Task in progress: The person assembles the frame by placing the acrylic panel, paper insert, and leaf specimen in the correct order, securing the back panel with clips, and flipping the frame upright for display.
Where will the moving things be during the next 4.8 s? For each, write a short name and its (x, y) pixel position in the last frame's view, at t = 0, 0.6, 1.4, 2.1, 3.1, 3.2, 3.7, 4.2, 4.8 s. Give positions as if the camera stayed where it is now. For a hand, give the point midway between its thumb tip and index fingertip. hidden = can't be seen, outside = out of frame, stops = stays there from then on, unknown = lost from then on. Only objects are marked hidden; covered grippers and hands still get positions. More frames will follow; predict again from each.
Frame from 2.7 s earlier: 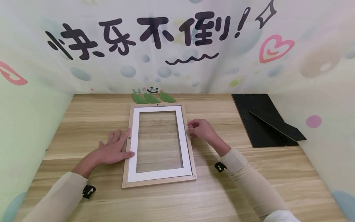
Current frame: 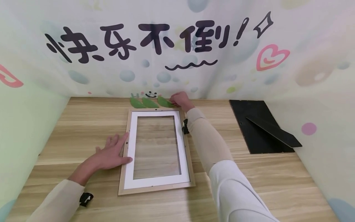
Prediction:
green leaf: (164, 102) (164, 102) (166, 102) (167, 99) (162, 108) (160, 109) (153, 117) (150, 124) (148, 126)
right hand: (170, 99) (169, 102) (169, 101) (170, 100) (165, 109) (164, 110) (157, 118) (153, 123) (151, 126)

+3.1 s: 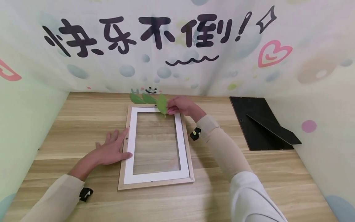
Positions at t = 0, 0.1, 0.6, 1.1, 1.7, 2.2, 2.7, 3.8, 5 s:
green leaf: (162, 104) (161, 105) (153, 113) (150, 121) (148, 123) stops
right hand: (165, 105) (164, 107) (157, 115) (153, 120) (151, 123) (150, 126) stops

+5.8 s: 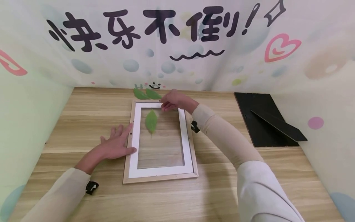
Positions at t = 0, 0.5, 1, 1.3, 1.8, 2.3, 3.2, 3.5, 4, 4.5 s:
right hand: (160, 103) (160, 89) (159, 83) (158, 83) (159, 85) (159, 91) (160, 95) stops

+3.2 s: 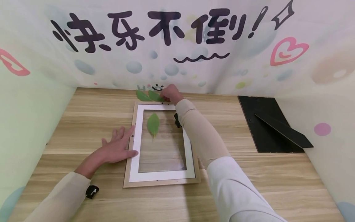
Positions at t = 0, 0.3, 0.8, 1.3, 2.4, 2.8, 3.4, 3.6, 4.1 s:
green leaf: (155, 96) (155, 96) (156, 96) (154, 96) (159, 92) (162, 91) (165, 95) (166, 97) (168, 105)
right hand: (163, 97) (162, 98) (163, 97) (162, 96) (168, 94) (168, 96) (168, 101) (168, 103) (170, 110)

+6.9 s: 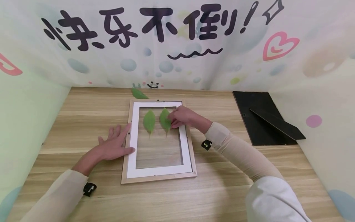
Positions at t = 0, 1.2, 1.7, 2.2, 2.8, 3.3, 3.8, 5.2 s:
right hand: (167, 120) (169, 119) (169, 115) (162, 101) (157, 87) (152, 86) (150, 87) (152, 95)

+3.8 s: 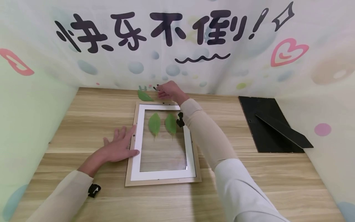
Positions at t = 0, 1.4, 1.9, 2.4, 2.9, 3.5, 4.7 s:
green leaf: (145, 96) (144, 96) (146, 95) (147, 96) (149, 99) (153, 102) (164, 111)
right hand: (156, 89) (158, 97) (158, 97) (156, 96) (158, 99) (161, 101) (174, 109)

